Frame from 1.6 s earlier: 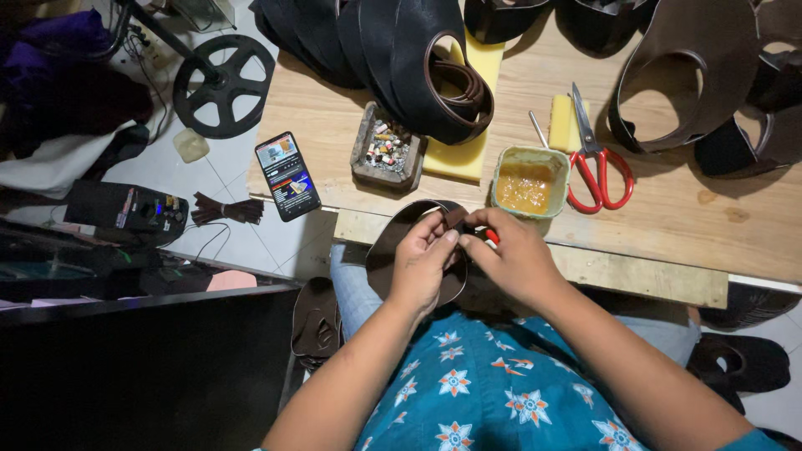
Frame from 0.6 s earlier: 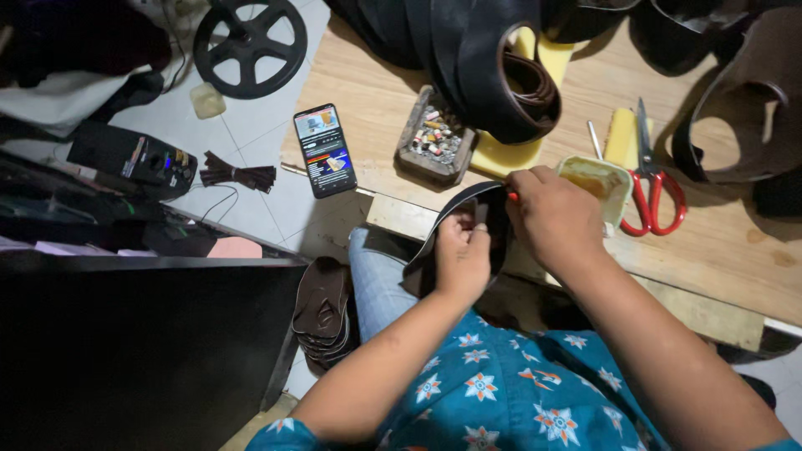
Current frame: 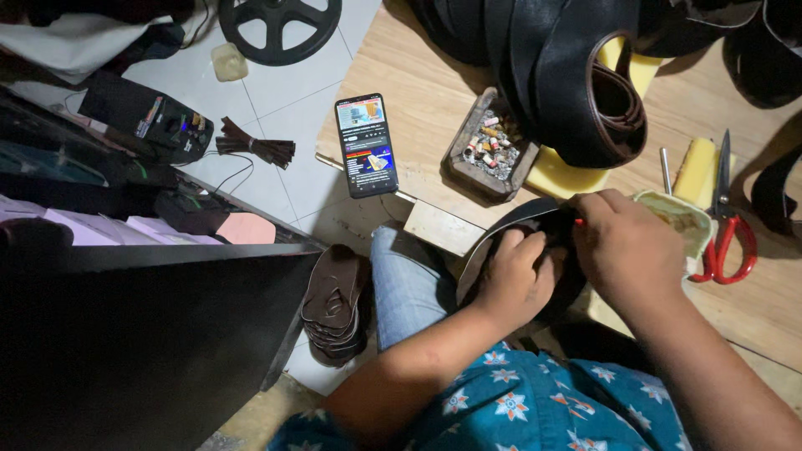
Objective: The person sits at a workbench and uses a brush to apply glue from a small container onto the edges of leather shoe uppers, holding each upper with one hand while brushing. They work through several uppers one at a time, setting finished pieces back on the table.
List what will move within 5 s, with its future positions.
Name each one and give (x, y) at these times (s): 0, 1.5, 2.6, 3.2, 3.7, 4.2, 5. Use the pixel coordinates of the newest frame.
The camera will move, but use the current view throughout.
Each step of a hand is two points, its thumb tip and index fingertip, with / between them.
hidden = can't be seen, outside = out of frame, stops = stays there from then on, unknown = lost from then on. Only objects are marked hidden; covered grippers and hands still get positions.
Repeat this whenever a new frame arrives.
dark brown leather shoe upper: (520, 257) (530, 267) (540, 271) (543, 272) (535, 271) (511, 270) (510, 266)
red-handled glue brush: (578, 222) (710, 276) hidden hidden (684, 249) (705, 257) (713, 247)
left hand: (545, 258)/(545, 234) (563, 254)/(540, 213) (566, 261)/(562, 230) (570, 263)/(565, 237) (565, 262)/(554, 226) (546, 255)/(532, 215) (545, 259)/(528, 215)
right hand: (576, 225)/(575, 209) (693, 280)/(701, 277) unknown

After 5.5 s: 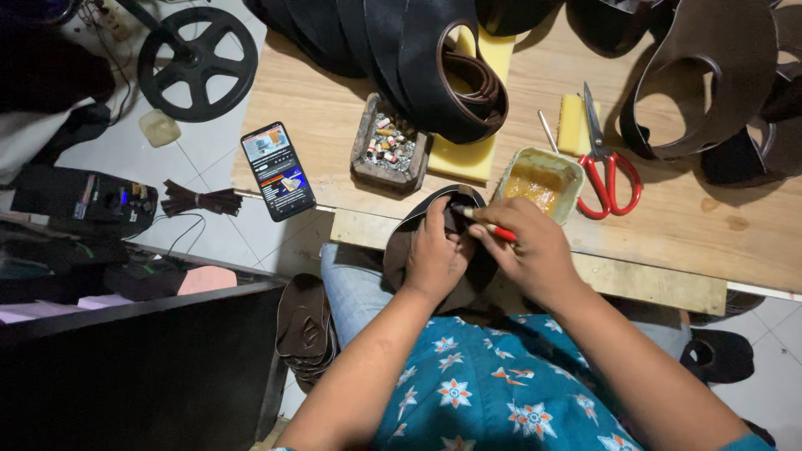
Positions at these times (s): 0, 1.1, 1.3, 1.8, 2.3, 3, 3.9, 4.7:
red-handled glue brush: (486, 225) (557, 183) (542, 188) (504, 225) (474, 219) (550, 202) (487, 230) (492, 232)
left hand: (469, 231)/(445, 193) (466, 237)/(443, 194) (465, 237)/(442, 193) (463, 235)/(434, 192) (462, 237)/(419, 181) (459, 241)/(426, 184) (465, 238)/(428, 186) (448, 241)/(425, 187)
right hand: (477, 233)/(481, 215) (544, 189)/(555, 176) (532, 196)/(539, 181) (504, 236)/(506, 219) (468, 228)/(466, 212) (535, 206)/(539, 201) (478, 237)/(484, 223) (492, 241)/(494, 229)

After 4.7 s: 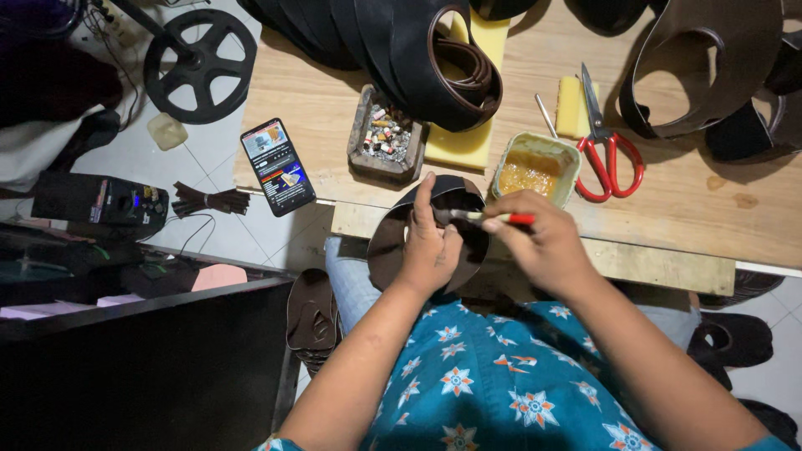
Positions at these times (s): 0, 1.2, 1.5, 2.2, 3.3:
red-handled glue brush: (491, 218) (491, 221) (486, 222) (472, 221) (548, 215)
left hand: (449, 229)/(423, 176) (444, 241)/(414, 222) (431, 216)/(428, 214) (423, 214)/(421, 216) (449, 214)/(456, 213)
right hand: (491, 228)/(492, 215) (486, 229)/(489, 217) (480, 230)/(481, 216) (468, 231)/(468, 221) (551, 214)/(554, 209)

